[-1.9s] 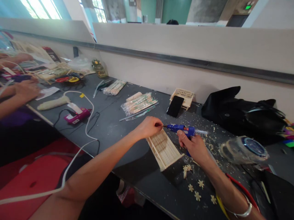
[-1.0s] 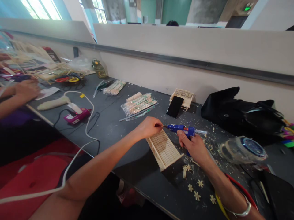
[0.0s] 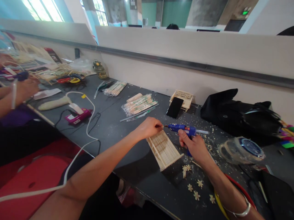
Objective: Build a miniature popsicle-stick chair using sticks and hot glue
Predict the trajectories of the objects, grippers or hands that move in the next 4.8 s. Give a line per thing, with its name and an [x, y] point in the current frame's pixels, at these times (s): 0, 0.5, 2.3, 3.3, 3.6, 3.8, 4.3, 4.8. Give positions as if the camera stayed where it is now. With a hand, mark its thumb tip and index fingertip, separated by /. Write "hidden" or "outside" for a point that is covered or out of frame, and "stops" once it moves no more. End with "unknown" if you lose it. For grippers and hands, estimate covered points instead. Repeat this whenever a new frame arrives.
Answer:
blue hot glue gun: [185, 129] [186, 129] [259, 149] stops
miniature wooden stick chair: [164, 149] [164, 148] [170, 148] [170, 135] stops
small wooden flower piece: [185, 168] [185, 168] [185, 168] [185, 168] [185, 168] [185, 168] [183, 167] [180, 175]
left hand: [161, 128]/[163, 131] [162, 128]/[163, 131] [158, 153]/[157, 139] [158, 142]/[158, 141] [158, 143]/[160, 140] [158, 144]/[159, 139] [152, 143]/[155, 132] [177, 174]/[179, 169]

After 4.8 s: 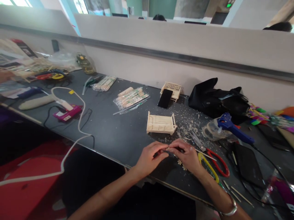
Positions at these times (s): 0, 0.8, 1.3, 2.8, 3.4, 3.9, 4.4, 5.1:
blue hot glue gun: [229, 124] [229, 123] [233, 125] [183, 148] [184, 149] stops
small wooden flower piece: [168, 149] [156, 142] [154, 139] [152, 136] stops
left hand: [167, 152]/[169, 149] [158, 142]/[155, 144] [158, 141]/[155, 140] stops
right hand: [169, 146]/[168, 150] [215, 130]/[229, 119] [228, 124]/[239, 120] [178, 148]/[176, 157] [178, 149]/[178, 159] [177, 150]/[179, 162] [178, 149]/[182, 163] [179, 150]/[183, 163]

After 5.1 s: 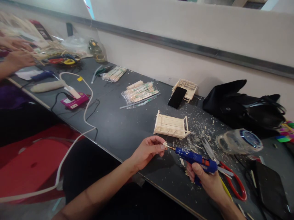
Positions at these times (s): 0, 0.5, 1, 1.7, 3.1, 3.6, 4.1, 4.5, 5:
blue hot glue gun: [198, 161] [199, 161] [198, 161] [219, 158] [202, 157] [218, 152] [238, 145] [258, 138] [258, 138]
left hand: [168, 147]/[165, 145] [168, 147]/[168, 144] [167, 147]/[167, 143] [163, 142]/[162, 146] [168, 135]/[168, 137] [169, 136]/[169, 137] [167, 134]/[168, 135] [169, 134]/[172, 131] [168, 134]/[175, 128]
right hand: [190, 161]/[192, 175] [192, 161]/[193, 177] [192, 160]/[194, 178] [203, 158]/[207, 157] [200, 159]/[206, 160] unknown

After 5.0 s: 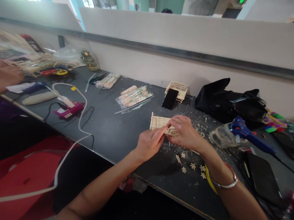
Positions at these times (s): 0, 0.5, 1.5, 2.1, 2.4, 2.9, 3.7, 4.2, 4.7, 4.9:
left hand: [162, 134]/[168, 128] [162, 133]/[167, 128] [154, 131]/[160, 125] stops

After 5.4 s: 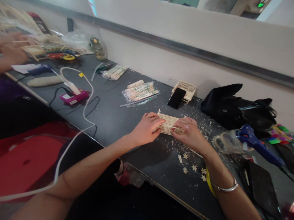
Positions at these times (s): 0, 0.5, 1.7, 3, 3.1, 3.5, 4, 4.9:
miniature wooden stick chair: [168, 125] [168, 125] [169, 125] [168, 125] [168, 125] [168, 125] [170, 125] [173, 129]
left hand: [159, 128]/[165, 124] [159, 127]/[165, 124] [159, 128]/[164, 124] [159, 127]/[165, 124] [159, 128]/[165, 124] [159, 128]/[165, 124] [161, 128]/[166, 124] [172, 119]/[169, 124]
right hand: [174, 130]/[172, 132] [173, 129]/[171, 132] [175, 131]/[172, 130] [173, 130]/[171, 132] [174, 130]/[171, 132] [173, 130]/[171, 132] [175, 131]/[172, 126] [199, 145]/[194, 140]

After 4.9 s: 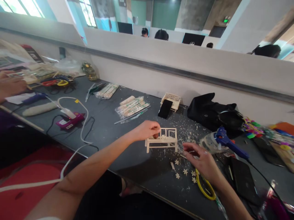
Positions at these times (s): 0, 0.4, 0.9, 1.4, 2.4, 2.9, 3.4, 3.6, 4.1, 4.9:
left hand: [160, 131]/[158, 136] [163, 132]/[159, 134] [163, 134]/[160, 135] [162, 135]/[160, 136] [162, 135]/[159, 136] [162, 135]/[159, 135] [162, 134]/[160, 136] [162, 134]/[160, 136] [162, 134]/[160, 136] [163, 137]/[160, 137]
right hand: [184, 151]/[180, 147] [178, 150]/[174, 146] [175, 144]/[170, 141] [171, 140]/[165, 136] [169, 141]/[163, 137] [168, 141]/[163, 137] [169, 141]/[163, 137] [169, 141]/[163, 137] [169, 142]/[163, 138] [192, 154]/[187, 150]

